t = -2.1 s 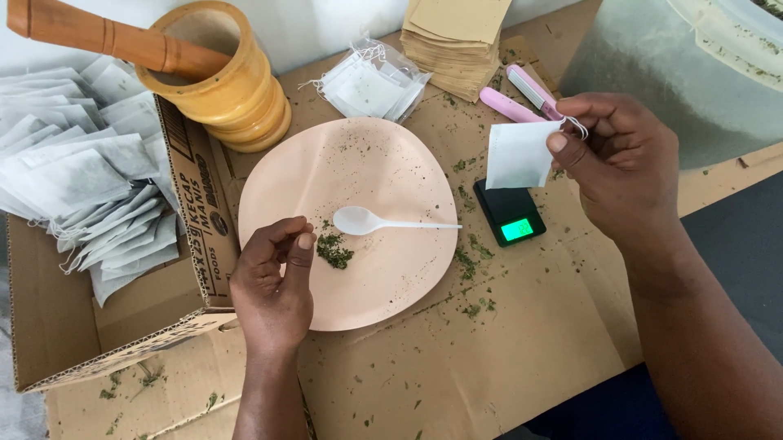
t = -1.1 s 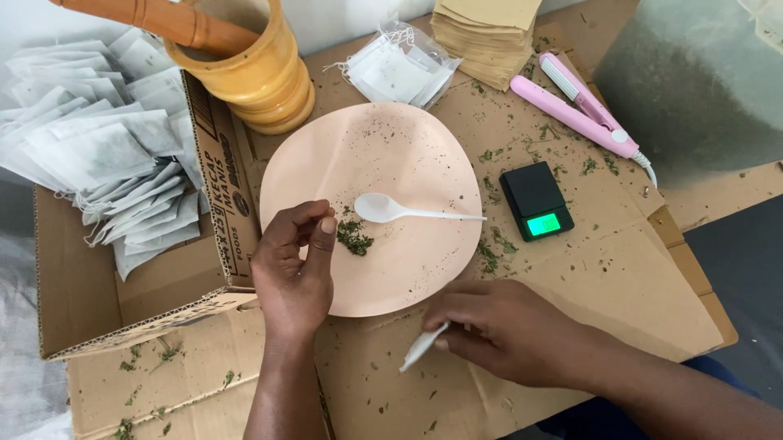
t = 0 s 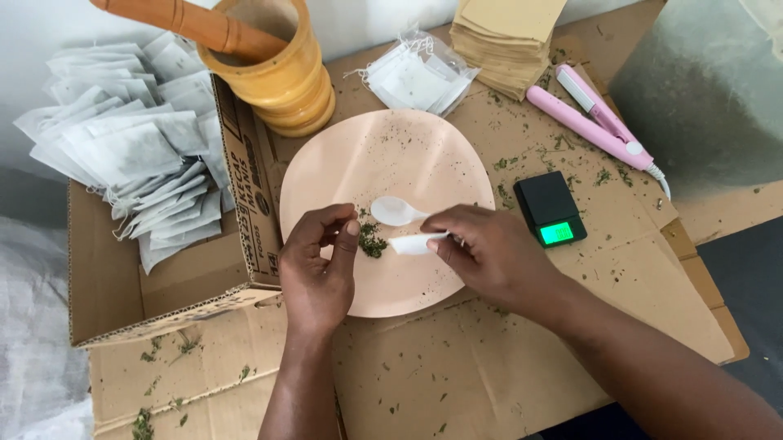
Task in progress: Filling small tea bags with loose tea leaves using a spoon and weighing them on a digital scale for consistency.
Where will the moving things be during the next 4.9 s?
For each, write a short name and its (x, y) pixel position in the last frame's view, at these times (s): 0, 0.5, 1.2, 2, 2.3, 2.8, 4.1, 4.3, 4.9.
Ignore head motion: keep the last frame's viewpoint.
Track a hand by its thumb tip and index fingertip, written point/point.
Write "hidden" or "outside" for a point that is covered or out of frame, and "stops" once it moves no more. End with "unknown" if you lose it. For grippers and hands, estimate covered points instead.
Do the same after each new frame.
white drawstring tea bag: (416, 243) (416, 256) (414, 248) (549, 175) (544, 177) (544, 177) (541, 177) (539, 177) (420, 198)
left hand: (352, 223)/(350, 210) (352, 223)/(350, 211) (356, 225)/(357, 210) (359, 228)/(358, 213) (358, 227)/(357, 214) (358, 228)/(358, 213) (358, 228)/(359, 213) (357, 228)/(358, 213) (370, 261)/(341, 195)
right hand: (435, 239)/(420, 229) (439, 241)/(421, 233) (444, 249)/(424, 237) (565, 167)/(596, 181) (576, 161)/(573, 143) (584, 147)/(584, 131) (539, 157)/(533, 137) (545, 154)/(536, 139) (436, 181)/(424, 160)

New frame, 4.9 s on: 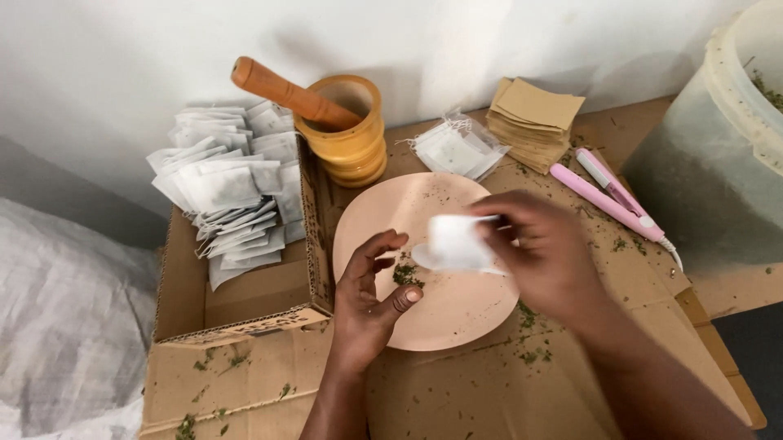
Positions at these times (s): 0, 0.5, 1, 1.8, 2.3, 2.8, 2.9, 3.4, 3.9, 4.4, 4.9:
white drawstring tea bag: (461, 242) (388, 262) (386, 268) (397, 272) (407, 277) (394, 269) (390, 268) (408, 273) (416, 281) (423, 279) (400, 262)
white plastic spoon: (425, 255) (425, 255) (448, 248) (429, 261) (439, 264) (440, 265) (443, 263) (470, 232) (460, 245) (421, 247) (440, 209)
left hand: (417, 289)/(394, 234) (394, 261)/(376, 243) (368, 261)/(382, 261) (381, 263)/(391, 267) (391, 268)/(400, 274) (374, 259)/(390, 264) (370, 258)/(386, 263) (391, 264)/(404, 268) (397, 268)/(412, 271) (404, 268)/(410, 284) (379, 258)/(396, 242)
right hand: (477, 229)/(468, 211) (446, 242)/(439, 227) (469, 252)/(465, 250) (446, 259)/(440, 260) (457, 263)/(449, 263) (460, 266)/(451, 264) (464, 264)/(455, 261) (492, 232)/(483, 230) (478, 238)/(472, 237) (451, 245)/(460, 246) (454, 209)/(443, 195)

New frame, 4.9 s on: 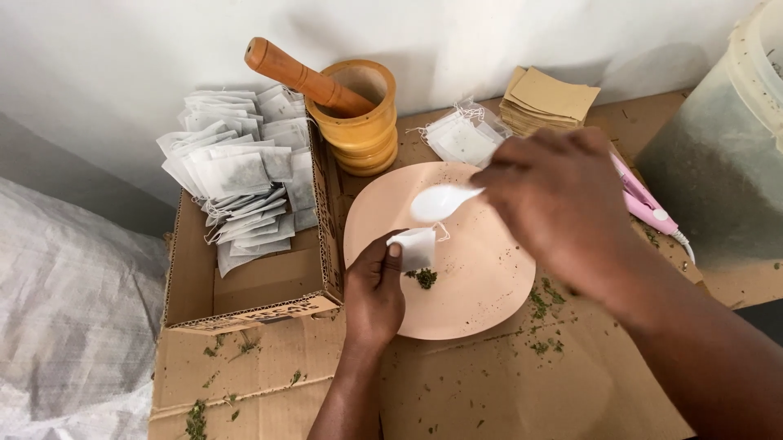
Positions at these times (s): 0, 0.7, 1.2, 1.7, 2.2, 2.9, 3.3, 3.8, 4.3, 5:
white drawstring tea bag: (415, 249) (437, 260) (574, 216) (584, 230) stops
white plastic spoon: (460, 196) (457, 244) stops
left hand: (395, 244)/(411, 230) (424, 251)/(431, 242) (411, 247)/(412, 233) stops
right hand: (474, 196)/(464, 181) (457, 260)/(443, 223) (593, 209)/(583, 194) (605, 220)/(593, 194) (630, 214)/(634, 180) (637, 211)/(637, 181) (635, 212)/(637, 180) (629, 212)/(635, 185) (630, 211)/(636, 186) (601, 214)/(602, 195)

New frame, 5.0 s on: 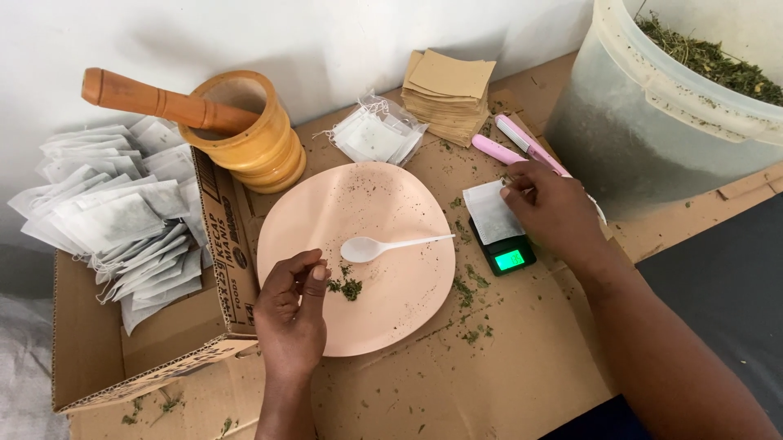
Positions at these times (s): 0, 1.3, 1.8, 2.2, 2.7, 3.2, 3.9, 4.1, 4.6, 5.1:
white drawstring tea bag: (493, 211) (304, 267) (315, 267) (328, 268) (335, 261) (340, 254) (341, 250) stops
white plastic spoon: (383, 247) (383, 247) (392, 219) (362, 219) (368, 233) (375, 234) stops
left hand: (319, 270)/(317, 255) (299, 267)/(294, 262) (303, 266)/(313, 267) (316, 272)/(317, 293) (319, 287)/(311, 237) (324, 274)/(309, 245) (320, 272)/(311, 245) (319, 274)/(308, 247) stops
right hand: (508, 192)/(508, 172) (369, 236)/(358, 209) (410, 223)/(397, 214) (375, 200)/(359, 203) (397, 212)/(373, 220) (383, 234)/(364, 227) (384, 235)/(371, 225) (382, 231)/(370, 227) (386, 224)/(374, 223) (389, 226)/(374, 222)

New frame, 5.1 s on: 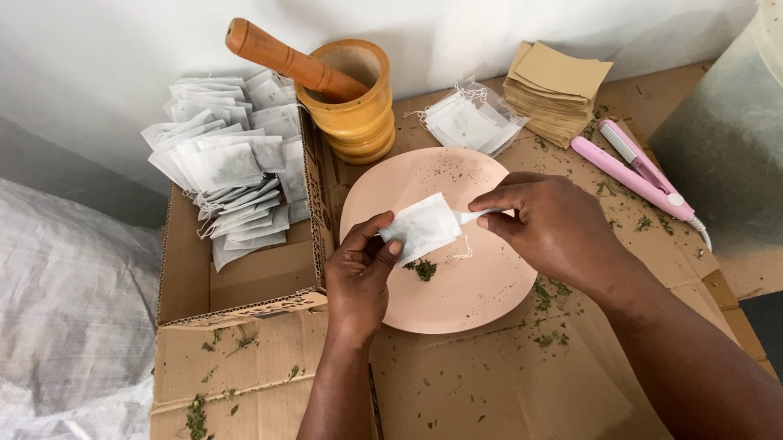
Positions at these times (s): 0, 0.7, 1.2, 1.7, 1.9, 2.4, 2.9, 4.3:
white drawstring tea bag: (422, 227) (423, 230) (416, 226) (406, 225) (402, 225) (391, 218) (432, 236) (474, 275)
white plastic spoon: (470, 216) (470, 219) (472, 211) (484, 197) (498, 191) (455, 252) hidden (484, 246)
left hand: (399, 245)/(390, 218) (398, 246)/(390, 218) (389, 246)/(381, 219) (380, 240)/(374, 215) (379, 241)/(370, 214) (380, 242)/(373, 206) (423, 253)/(415, 224) (459, 268)/(462, 253)
right hand: (487, 213)/(471, 207) (481, 220)/(465, 209) (488, 210)/(477, 198) (506, 201)/(495, 187) (519, 196)/(508, 183) (479, 253)/(465, 236) (457, 224)/(445, 216) (495, 271)/(482, 257)

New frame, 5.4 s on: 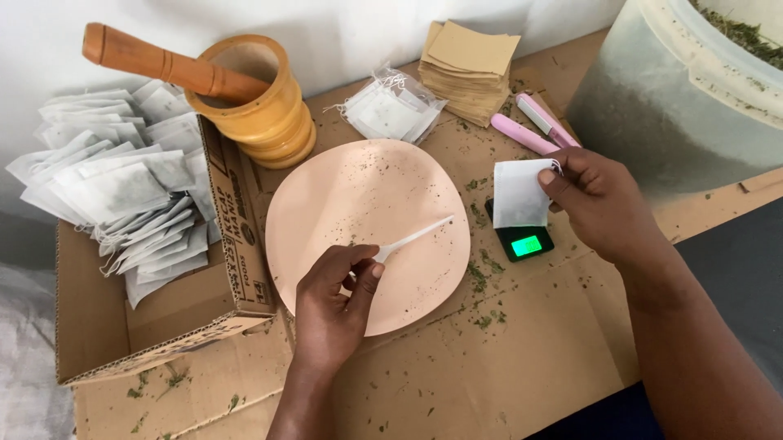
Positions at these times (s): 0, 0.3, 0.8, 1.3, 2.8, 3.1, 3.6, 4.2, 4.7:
white drawstring tea bag: (521, 193) (523, 195) (518, 197) (518, 197) (517, 199) (520, 192) (543, 258) (561, 263) (548, 266)
right hand: (545, 174)/(540, 182) (542, 174)/(551, 194) (549, 169)/(546, 152) (560, 162)/(556, 145) (526, 187)/(526, 168) (539, 182)/(529, 159) (565, 244)/(548, 248) (557, 230)/(524, 222) (546, 238)/(517, 221)

